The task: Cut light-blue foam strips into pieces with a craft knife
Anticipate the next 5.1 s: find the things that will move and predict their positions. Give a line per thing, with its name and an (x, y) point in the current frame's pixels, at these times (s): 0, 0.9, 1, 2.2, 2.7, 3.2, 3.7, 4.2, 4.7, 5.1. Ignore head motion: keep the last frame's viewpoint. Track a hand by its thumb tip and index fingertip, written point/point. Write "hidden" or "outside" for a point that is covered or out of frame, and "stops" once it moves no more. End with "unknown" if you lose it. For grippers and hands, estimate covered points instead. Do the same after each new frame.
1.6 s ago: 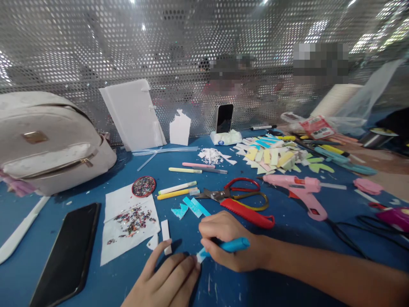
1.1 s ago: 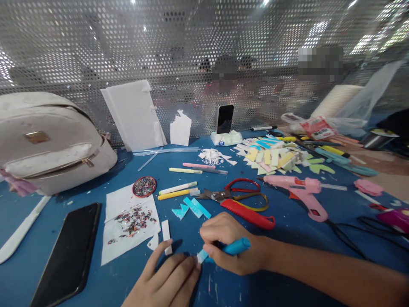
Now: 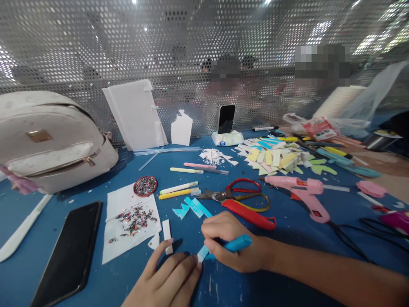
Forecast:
blue marker pen: (231, 246) (228, 245) (230, 245) (227, 236) (229, 236) (228, 232) (229, 231) (228, 228) stops
right hand: (204, 239)/(221, 245) (202, 240)/(218, 244) (203, 240)/(219, 245) (203, 230)/(221, 238) (204, 228)/(222, 239) (204, 226)/(221, 238) (203, 221)/(219, 237) (202, 219)/(220, 237) (202, 216)/(220, 234) (202, 213)/(221, 231)

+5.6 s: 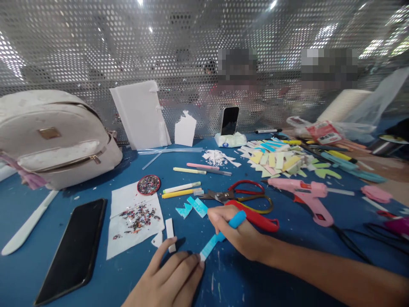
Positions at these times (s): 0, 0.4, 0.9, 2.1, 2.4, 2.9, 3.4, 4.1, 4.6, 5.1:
blue marker pen: (233, 223) (236, 227) (230, 232) (230, 228) (227, 232) (240, 237) (237, 241) (234, 246) (223, 244) (223, 247)
light-blue and white foam strip: (210, 246) (209, 248) (210, 252) (199, 265) (201, 269) (198, 266) (196, 265) (198, 266) stops
left hand: (197, 279)/(205, 265) (198, 280)/(206, 265) (190, 273)/(202, 260) (187, 258)/(194, 262) (187, 257)/(195, 264) (189, 265)/(197, 262) (192, 272)/(199, 265) (192, 265)/(200, 258) (197, 259)/(199, 266) (197, 259)/(199, 265)
right hand: (207, 212)/(226, 232) (210, 212)/(223, 233) (206, 224)/(207, 232) (205, 220)/(205, 224) (205, 230)/(202, 229) (209, 230)/(217, 238) (205, 237)/(213, 244) (206, 244)/(212, 248) (195, 242)/(215, 253) (195, 248)/(214, 258)

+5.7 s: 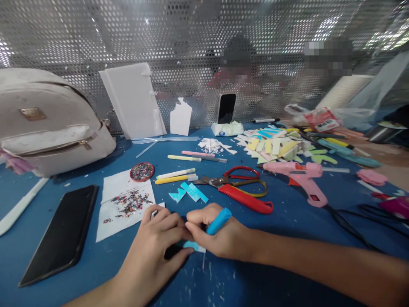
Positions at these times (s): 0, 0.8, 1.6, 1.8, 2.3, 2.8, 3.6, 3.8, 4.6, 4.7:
blue marker pen: (214, 227) (216, 227) (218, 245) (219, 244) (219, 244) (217, 230) (221, 233) (221, 227) (219, 236) (220, 224)

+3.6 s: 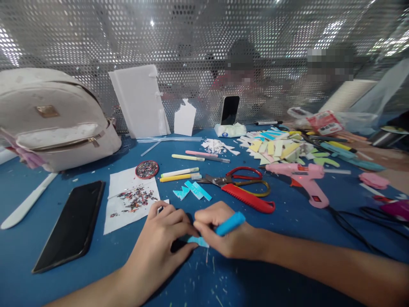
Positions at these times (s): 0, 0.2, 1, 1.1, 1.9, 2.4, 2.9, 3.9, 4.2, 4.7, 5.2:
blue marker pen: (224, 229) (224, 223) (223, 232) (223, 221) (224, 230) (223, 222) (226, 222) (229, 221) (237, 203) (231, 212) (225, 229)
left hand: (194, 235)/(196, 241) (193, 237)/(196, 242) (194, 234)/(197, 241) (194, 235)/(197, 241) (194, 236)/(198, 241) (195, 235)/(197, 240) (194, 237)/(197, 241) (194, 236)/(199, 239) (201, 248)/(202, 244) (192, 245)/(194, 238) (189, 242)/(193, 243)
right hand: (195, 223)/(214, 232) (196, 224)/(216, 233) (196, 224)/(216, 231) (196, 223)/(216, 231) (197, 223)/(216, 231) (197, 221)/(217, 230) (197, 221)/(216, 230) (196, 212)/(217, 223) (207, 192)/(218, 215) (197, 213)/(212, 223) (199, 235)/(213, 240)

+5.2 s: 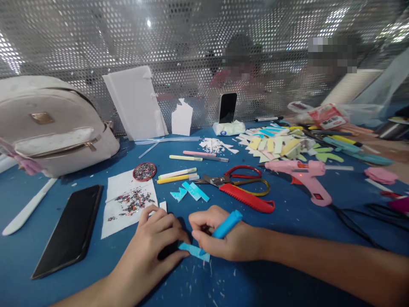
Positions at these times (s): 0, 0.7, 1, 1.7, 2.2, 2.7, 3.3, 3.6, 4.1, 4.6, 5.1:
blue marker pen: (222, 231) (221, 226) (222, 224) (222, 228) (222, 230) (223, 236) (220, 241) (219, 240) (218, 234) stops
light-blue and white foam strip: (194, 251) (195, 251) (195, 252) (195, 252) (195, 251) (193, 251) (187, 249) (190, 250) (193, 252) (194, 252) (186, 249)
right hand: (195, 237)/(209, 243) (193, 234)/(212, 237) (194, 229)/(213, 233) (195, 226)/(213, 232) (193, 228)/(211, 234) (192, 236)/(210, 241) (191, 242)/(210, 245) (191, 241)/(211, 244) (188, 247)/(208, 246) (187, 249)/(208, 249) (183, 256)/(207, 250)

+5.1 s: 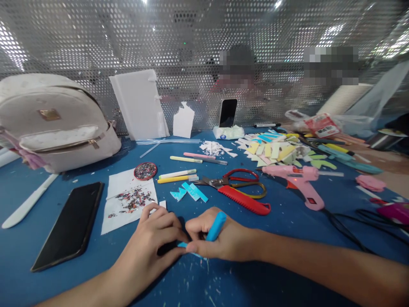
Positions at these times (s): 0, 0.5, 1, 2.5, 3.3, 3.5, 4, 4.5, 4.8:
blue marker pen: (213, 233) (214, 229) (214, 228) (223, 222) (221, 221) (221, 223) (220, 221) stops
light-blue and white foam strip: (185, 246) (193, 251) (193, 250) (188, 238) (191, 235) stops
left hand: (186, 240)/(186, 247) (186, 240)/(186, 248) (185, 241)/(187, 247) (191, 282)/(190, 250) (179, 264)/(191, 248) (179, 260)/(192, 248) (180, 261)/(192, 248) stops
right hand: (182, 252)/(205, 248) (182, 249)/(204, 247) (185, 245)/(208, 246) (195, 215)/(200, 222) (191, 218)/(211, 226) (190, 220)/(211, 226) (191, 218)/(210, 225) stops

